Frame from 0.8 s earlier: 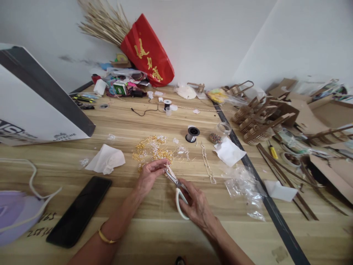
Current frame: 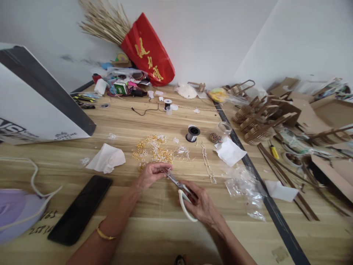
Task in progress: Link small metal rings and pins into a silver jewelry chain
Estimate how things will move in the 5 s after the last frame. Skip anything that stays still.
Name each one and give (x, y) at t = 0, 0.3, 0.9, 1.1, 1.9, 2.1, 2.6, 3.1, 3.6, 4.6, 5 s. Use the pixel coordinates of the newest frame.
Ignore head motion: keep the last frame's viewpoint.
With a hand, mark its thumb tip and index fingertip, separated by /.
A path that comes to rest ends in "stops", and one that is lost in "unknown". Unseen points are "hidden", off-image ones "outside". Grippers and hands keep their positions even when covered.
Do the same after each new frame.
left hand: (169, 176)/(172, 167) (169, 177)/(172, 168) (168, 174)/(171, 166) (168, 172)/(169, 164) (166, 172)/(169, 163) (166, 172)/(169, 162) (167, 173)/(169, 163) (165, 170)/(166, 160) (165, 171)/(166, 160) (168, 174)/(170, 162) (168, 175)/(171, 163)

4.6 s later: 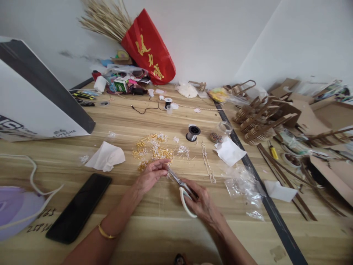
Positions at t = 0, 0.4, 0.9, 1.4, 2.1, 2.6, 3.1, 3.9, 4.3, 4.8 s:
white-handled scissors: (183, 188) (183, 188) (189, 207) (182, 209) stops
short silver link chain: (168, 172) (168, 174) (165, 172) (166, 175) (169, 175) (172, 176) (167, 176) (175, 169) (179, 172) (180, 174)
left hand: (168, 173)/(171, 161) (168, 174)/(171, 162) (164, 169)/(165, 158) (165, 173)/(168, 161) (170, 174)/(171, 165) (171, 175)/(174, 170) (168, 170)/(169, 170) (161, 162)/(159, 160) (166, 167)/(164, 166) (167, 172)/(168, 173)
right hand: (184, 196)/(179, 182) (185, 196)/(179, 184) (193, 214)/(183, 202) (182, 199)/(176, 187) (173, 172)/(174, 172) (176, 172)/(175, 173) (169, 182)/(165, 174) (187, 176)/(187, 177) (197, 178)/(196, 179) (200, 177)/(196, 176)

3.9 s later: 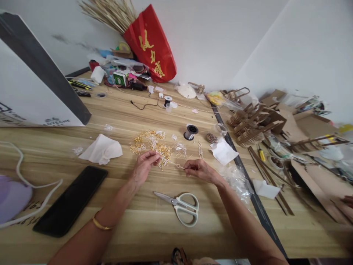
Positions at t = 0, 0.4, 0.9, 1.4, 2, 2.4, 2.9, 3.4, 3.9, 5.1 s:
short silver link chain: (174, 165) (177, 168) (178, 170) (181, 171) (179, 172) (180, 173) (182, 179) (171, 175) (165, 173) (165, 175)
left hand: (161, 156)/(159, 155) (166, 163)/(163, 161) (166, 167)/(166, 169) (164, 172)/(163, 176) stops
right hand: (185, 172)/(185, 173) (194, 175)/(193, 175) (197, 173)/(193, 173) (202, 176)/(198, 174) (199, 180)/(198, 181) (201, 182)/(201, 185) (208, 185)/(206, 187) (178, 180)/(178, 177) (168, 173)/(165, 174) (166, 176)/(166, 175)

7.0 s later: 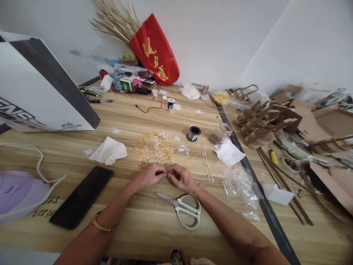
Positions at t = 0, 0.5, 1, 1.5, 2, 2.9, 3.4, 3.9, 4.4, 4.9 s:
left hand: (165, 175)/(166, 178) (160, 176)/(160, 180) (159, 178)/(159, 182) (159, 178)/(160, 179) (161, 177)/(162, 180) (160, 176)/(161, 180) stops

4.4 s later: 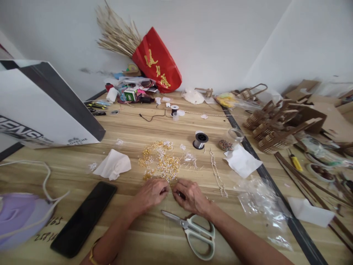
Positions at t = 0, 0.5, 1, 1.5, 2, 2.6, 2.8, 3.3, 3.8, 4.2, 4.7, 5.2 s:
left hand: (165, 192)/(166, 196) (164, 193)/(165, 196) (163, 178)/(163, 181) (159, 174)/(161, 177) (152, 173)/(154, 175) (156, 175)/(156, 177) (155, 174)/(156, 176) (160, 180)/(162, 182) (170, 182)/(170, 186) (171, 179)/(172, 181) stops
right hand: (176, 192)/(175, 195) (175, 193)/(175, 195) (188, 175)/(195, 186) (194, 173)/(190, 180) (191, 174)/(186, 177) (191, 174)/(186, 176) (191, 174)/(186, 177) (190, 176)/(185, 179) (188, 178)/(183, 180) (185, 182)/(180, 178) (181, 190)/(175, 188) (174, 203)/(171, 204)

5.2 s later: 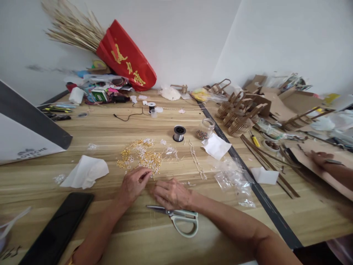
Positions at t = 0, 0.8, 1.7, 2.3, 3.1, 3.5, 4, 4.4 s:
left hand: (150, 173)/(152, 174) (151, 173)/(152, 174) (151, 174)/(153, 175) (153, 170)/(154, 159) (153, 175)/(155, 176) (156, 179)/(155, 182) (151, 176)/(150, 180) (150, 176)/(150, 179)
right hand: (156, 195)/(154, 196) (174, 159)/(172, 156) (168, 153)/(167, 155) (169, 158)/(168, 158) (181, 150)/(180, 151) (164, 174)/(159, 167) (154, 177)/(152, 178) (155, 177)/(152, 176)

